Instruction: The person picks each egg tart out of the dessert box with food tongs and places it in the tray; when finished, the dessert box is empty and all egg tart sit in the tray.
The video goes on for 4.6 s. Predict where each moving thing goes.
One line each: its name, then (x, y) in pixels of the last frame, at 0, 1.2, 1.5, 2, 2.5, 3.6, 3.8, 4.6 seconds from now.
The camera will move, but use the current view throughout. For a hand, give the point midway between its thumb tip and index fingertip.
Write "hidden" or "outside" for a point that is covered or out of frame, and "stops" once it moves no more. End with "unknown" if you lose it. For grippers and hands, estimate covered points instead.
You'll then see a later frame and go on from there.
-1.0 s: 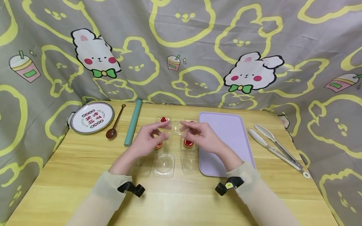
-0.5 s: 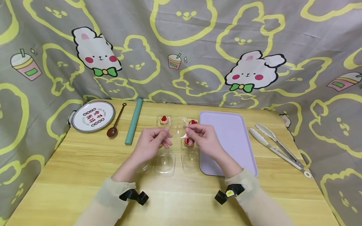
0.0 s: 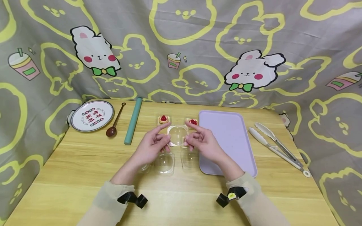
clear plastic dome lid: (178, 136) (161, 143) (149, 144) (134, 150) (127, 152) (118, 159) stops
left hand: (170, 130) (154, 144) (142, 146) (126, 150) (117, 150) (111, 159) (109, 159) (109, 150)
right hand: (185, 131) (167, 144) (154, 145) (141, 149) (133, 150) (125, 166) (125, 166) (138, 150)

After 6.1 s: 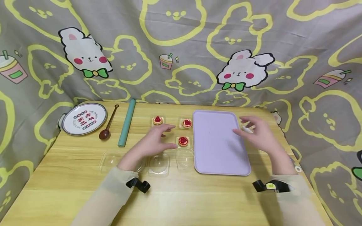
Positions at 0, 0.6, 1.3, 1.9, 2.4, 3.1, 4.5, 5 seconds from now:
white-tipped metal food tongs: (249, 129) (269, 141) (270, 142) (273, 137) (258, 130) (233, 132) (207, 137) (207, 136)
right hand: (238, 124) (266, 137) (266, 144) (270, 137) (253, 132) (229, 135) (205, 139) (204, 138)

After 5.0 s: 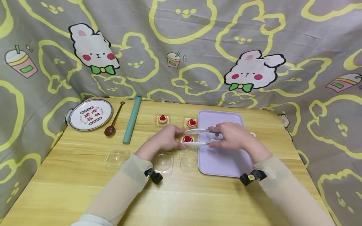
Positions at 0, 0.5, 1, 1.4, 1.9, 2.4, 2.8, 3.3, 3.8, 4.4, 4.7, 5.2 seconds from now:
white-tipped metal food tongs: (212, 137) (210, 136) (211, 136) (212, 135) (210, 136) (212, 136) (212, 136) (219, 132) (234, 125) (236, 125) (239, 125) (233, 121)
egg tart with red topping: (188, 140) (188, 140) (188, 139) (189, 138) (190, 139) (190, 139) (190, 140) (195, 133) (210, 123) stops
left hand: (186, 140) (185, 140) (186, 140) (185, 140) (186, 140) (186, 140) (185, 140) (186, 140) (186, 140) (186, 140) (186, 139) (185, 125)
right hand: (209, 138) (207, 138) (209, 138) (210, 138) (209, 139) (211, 141) (210, 140) (218, 134) (232, 126) (235, 127) (238, 125) (230, 121)

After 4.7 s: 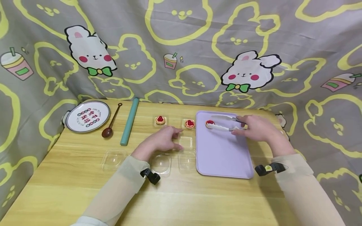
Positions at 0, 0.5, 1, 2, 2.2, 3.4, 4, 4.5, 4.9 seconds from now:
white-tipped metal food tongs: (236, 125) (230, 121) (222, 119) (213, 119) (211, 118) (211, 119) (222, 117) (240, 117) (247, 121)
egg tart with red topping: (190, 124) (190, 124) (190, 124) (190, 124) (190, 124) (190, 122) (196, 117) (214, 116) (222, 119)
left hand: (183, 139) (183, 125) (187, 119) (187, 122) stops
right hand: (235, 125) (227, 122) (220, 120) (210, 122) (209, 122) (212, 124) (220, 121) (238, 118) (247, 121)

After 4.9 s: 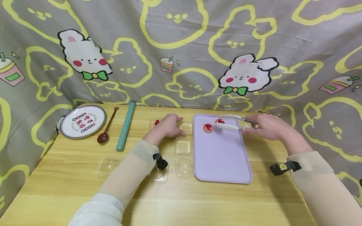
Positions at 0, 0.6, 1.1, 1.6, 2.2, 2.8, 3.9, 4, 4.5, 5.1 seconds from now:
white-tipped metal food tongs: (245, 124) (249, 130) (252, 130) (252, 129) (234, 130) (219, 135) (191, 137) (188, 138) (179, 139) (172, 139)
egg tart with red topping: (220, 123) (225, 129) stops
left hand: (185, 126) (185, 126) (185, 125) (180, 124) (157, 132) (148, 147) stops
right hand: (245, 125) (249, 132) (252, 132) (249, 132) (233, 132) (216, 137) (188, 140) (185, 141) (176, 142) (171, 143)

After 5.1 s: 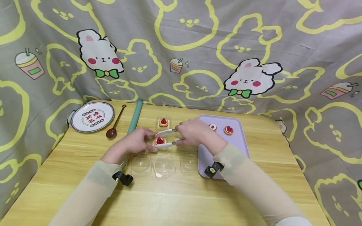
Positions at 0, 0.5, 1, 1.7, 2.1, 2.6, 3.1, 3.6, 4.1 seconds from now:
white-tipped metal food tongs: (179, 136) (180, 136) (193, 133) (228, 135) (237, 139) (237, 140) (238, 140) (239, 134) (230, 125)
egg tart with red topping: (159, 142) (160, 141) (170, 135) (205, 134) (214, 138) stops
left hand: (157, 142) (157, 142) (157, 142) (158, 142) (157, 142) (157, 142) (157, 137) (159, 123) (162, 120)
right hand: (178, 140) (179, 141) (191, 136) (225, 137) (235, 142) (237, 144) (237, 142) (237, 136) (228, 125)

